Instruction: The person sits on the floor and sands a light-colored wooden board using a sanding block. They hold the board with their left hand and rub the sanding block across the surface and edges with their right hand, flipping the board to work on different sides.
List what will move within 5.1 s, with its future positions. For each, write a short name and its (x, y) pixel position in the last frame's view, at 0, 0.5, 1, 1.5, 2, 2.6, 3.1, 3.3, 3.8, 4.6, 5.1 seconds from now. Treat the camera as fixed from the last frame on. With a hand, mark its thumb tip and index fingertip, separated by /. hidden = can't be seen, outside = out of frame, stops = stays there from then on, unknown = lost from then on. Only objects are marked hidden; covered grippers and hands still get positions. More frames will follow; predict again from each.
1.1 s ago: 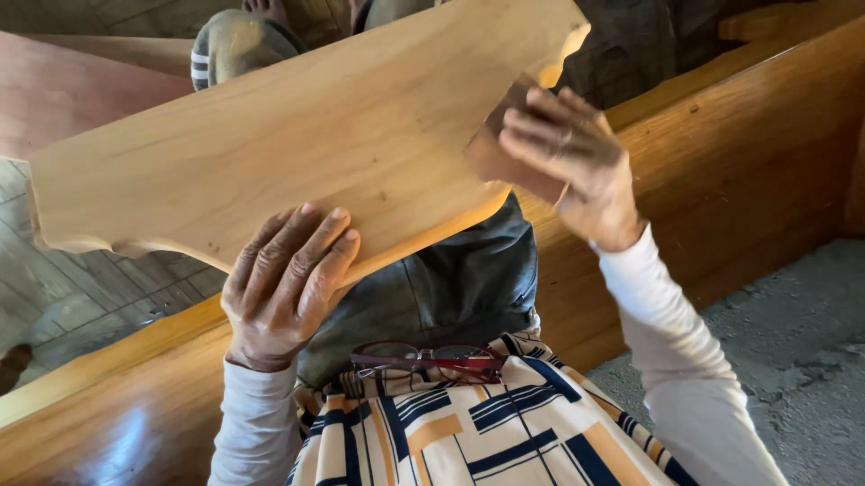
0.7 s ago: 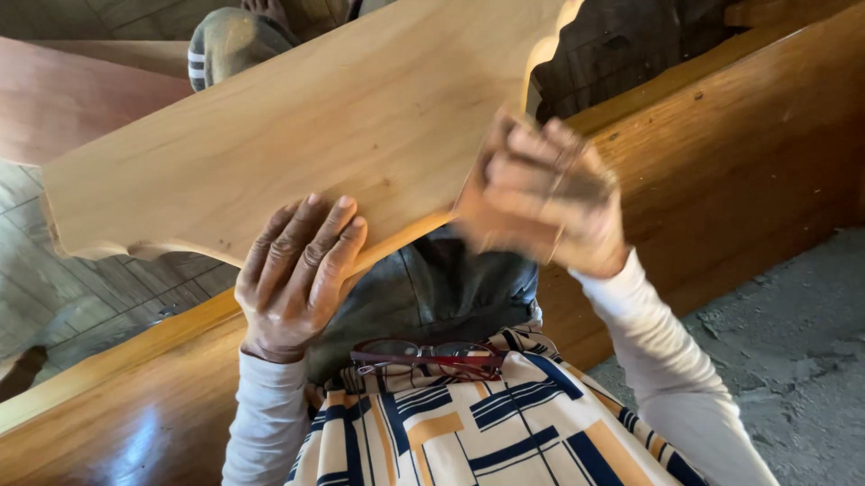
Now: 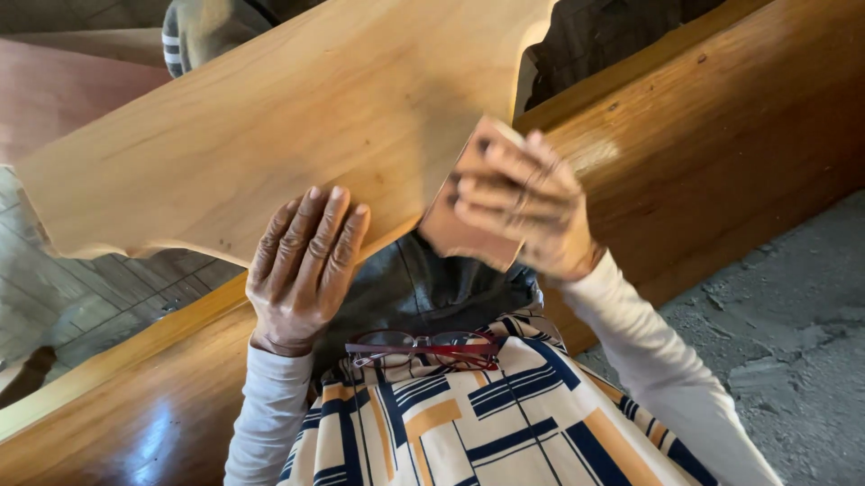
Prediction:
light wooden board with scalloped edge: (297, 142) (296, 135) (300, 137) (307, 128) (305, 74) outside outside outside outside outside outside
reddish-brown sanding block: (480, 196) (470, 210) (460, 222) (473, 173) (489, 109) outside outside outside outside outside (481, 2)
left hand: (353, 218)/(363, 210) (344, 243)/(344, 219) (338, 240)/(338, 216) (335, 254)/(315, 198) (304, 174)/(276, 132) outside outside outside outside outside outside
right hand: (473, 201)/(464, 198) (464, 243)/(459, 211) (456, 224)/(438, 220) (478, 188)/(471, 150) (460, 141)/(490, 77) outside outside outside outside outside (473, 73)/outside

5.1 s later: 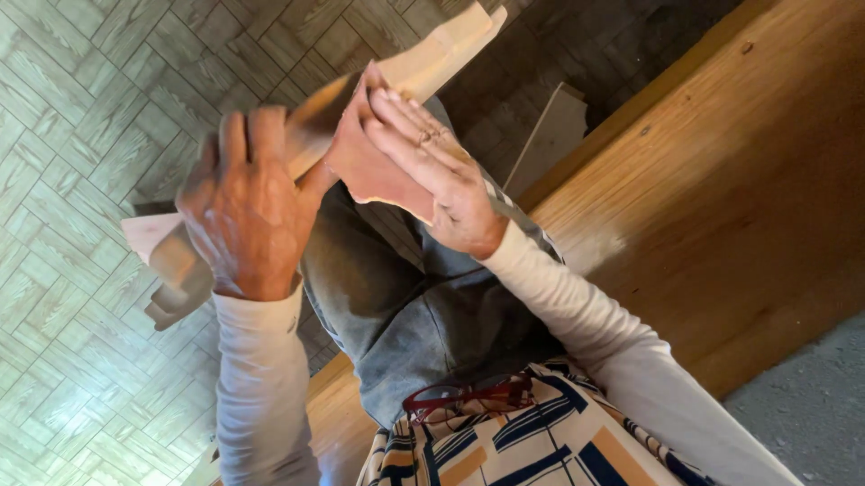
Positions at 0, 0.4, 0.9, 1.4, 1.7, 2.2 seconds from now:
light wooden board with scalloped edge: (311, 146) (307, 148) (291, 133) (277, 108) (290, 133) (349, 209)
reddish-brown sanding block: (378, 151) (379, 130) (438, 92) (389, 120) (539, 38) (570, 50)
left hand: (345, 135)/(275, 131) (338, 152)/(271, 136) (296, 92)/(208, 69) (242, 29)/(190, 45) (308, 112)/(230, 51) (386, 256)/(393, 208)
right hand: (390, 194)/(382, 123) (401, 160)/(384, 97) (448, 112)/(440, 69) (383, 133)/(387, 89) (530, 81)/(526, 46) (552, 78)/(546, 37)

